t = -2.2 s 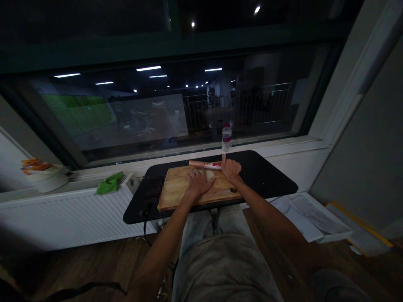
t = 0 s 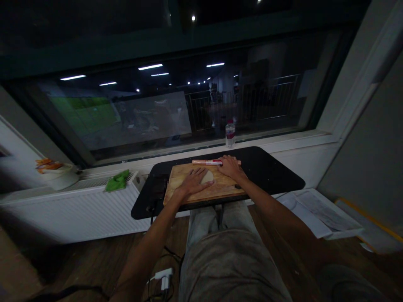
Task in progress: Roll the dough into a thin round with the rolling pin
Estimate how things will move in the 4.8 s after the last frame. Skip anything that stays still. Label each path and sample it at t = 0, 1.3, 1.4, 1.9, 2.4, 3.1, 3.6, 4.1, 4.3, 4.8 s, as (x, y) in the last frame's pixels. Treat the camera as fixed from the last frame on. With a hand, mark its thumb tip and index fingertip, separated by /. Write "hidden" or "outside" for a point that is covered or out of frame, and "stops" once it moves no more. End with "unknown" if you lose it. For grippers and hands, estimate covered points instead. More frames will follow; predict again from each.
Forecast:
wooden rolling pin with red and white label: (217, 163) (206, 169) (206, 170) (208, 170) (208, 173) (208, 178) (209, 179) (209, 183) (209, 181) (208, 173)
left hand: (211, 182)/(209, 170) (193, 171)/(195, 170) (194, 171)/(195, 169) (199, 170)/(200, 165) (195, 171)/(196, 169) (196, 176)/(196, 172) (195, 181)/(196, 175) (192, 190)/(198, 179) (192, 187)/(198, 177) (195, 170)/(194, 166)
right hand: (218, 164)/(218, 161) (214, 161)/(210, 158) (215, 161)/(210, 156) (213, 162)/(214, 155) (216, 167)/(215, 160) (220, 171)/(221, 170) (221, 174)/(220, 169) (222, 179)/(221, 171) (222, 178)/(221, 170) (216, 164)/(214, 160)

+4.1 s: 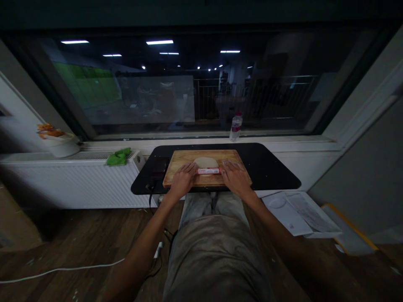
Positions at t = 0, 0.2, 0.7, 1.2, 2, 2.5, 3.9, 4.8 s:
wooden rolling pin with red and white label: (209, 171) (210, 169) (209, 162) (208, 160) (208, 163) (210, 164) (211, 164) (209, 157)
left hand: (192, 175)/(199, 166) (192, 173)/(199, 164) (197, 157)/(196, 153) (196, 156)/(197, 155) (198, 156)/(198, 158) (199, 157)/(197, 159) (201, 155)/(200, 155) (205, 158)/(202, 157)
right hand: (223, 169)/(222, 161) (223, 168)/(222, 161) (218, 154)/(217, 150) (216, 151)/(215, 147) (219, 158)/(219, 154) (220, 160)/(222, 160) (219, 158)/(220, 157) (213, 149)/(213, 148)

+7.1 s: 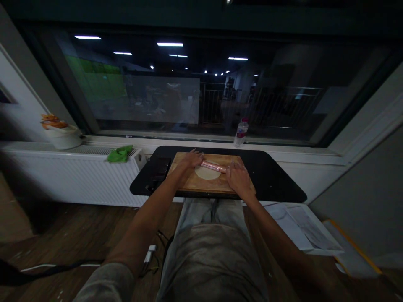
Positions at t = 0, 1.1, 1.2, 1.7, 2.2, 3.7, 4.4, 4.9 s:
wooden rolling pin with red and white label: (213, 167) (210, 169) (210, 171) (209, 173) (211, 175) (217, 157) (216, 157) (215, 160)
left hand: (204, 158)/(205, 157) (195, 164)/(197, 163) (195, 165)/(198, 163) (194, 169)/(197, 165) (195, 175)/(196, 171) (220, 176)/(213, 167) (216, 177)/(210, 159) (214, 180)/(216, 165)
right hand: (229, 167)/(230, 163) (228, 173)/(225, 166) (228, 174)/(225, 166) (230, 177)/(223, 171) (230, 178)/(224, 173) (227, 164)/(224, 156) stops

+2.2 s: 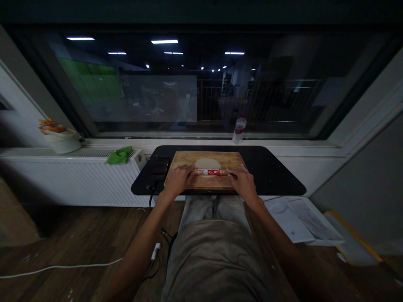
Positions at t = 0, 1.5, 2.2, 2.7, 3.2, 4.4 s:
wooden rolling pin with red and white label: (210, 172) (216, 154) (215, 153) (214, 156) (212, 161) (211, 159)
left hand: (194, 172)/(196, 168) (220, 172)/(213, 164) (216, 173)/(209, 156) (213, 176)/(215, 162) (197, 155)/(200, 155) (201, 155)/(199, 159)
right hand: (230, 174)/(224, 169) (226, 161)/(223, 153) (227, 161)/(222, 152) (226, 163)/(222, 155) (223, 163)/(219, 158) (217, 156)/(218, 153)

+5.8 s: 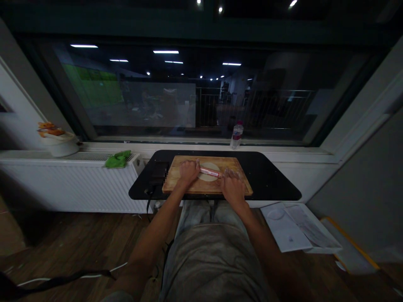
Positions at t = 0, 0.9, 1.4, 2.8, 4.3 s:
right hand: (224, 176)/(223, 169) (220, 165)/(222, 166) (221, 162)/(221, 161) (220, 180)/(221, 171) (224, 168)/(222, 165)

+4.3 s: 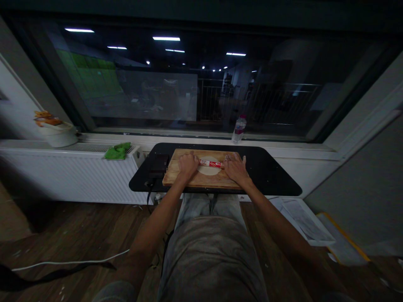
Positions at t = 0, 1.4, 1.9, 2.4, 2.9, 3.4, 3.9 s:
right hand: (225, 162)/(223, 159) (226, 172)/(224, 164) (222, 155)/(221, 152) (223, 157)/(221, 154) (225, 161)/(225, 158) (226, 165)/(228, 167) (226, 174)/(228, 167)

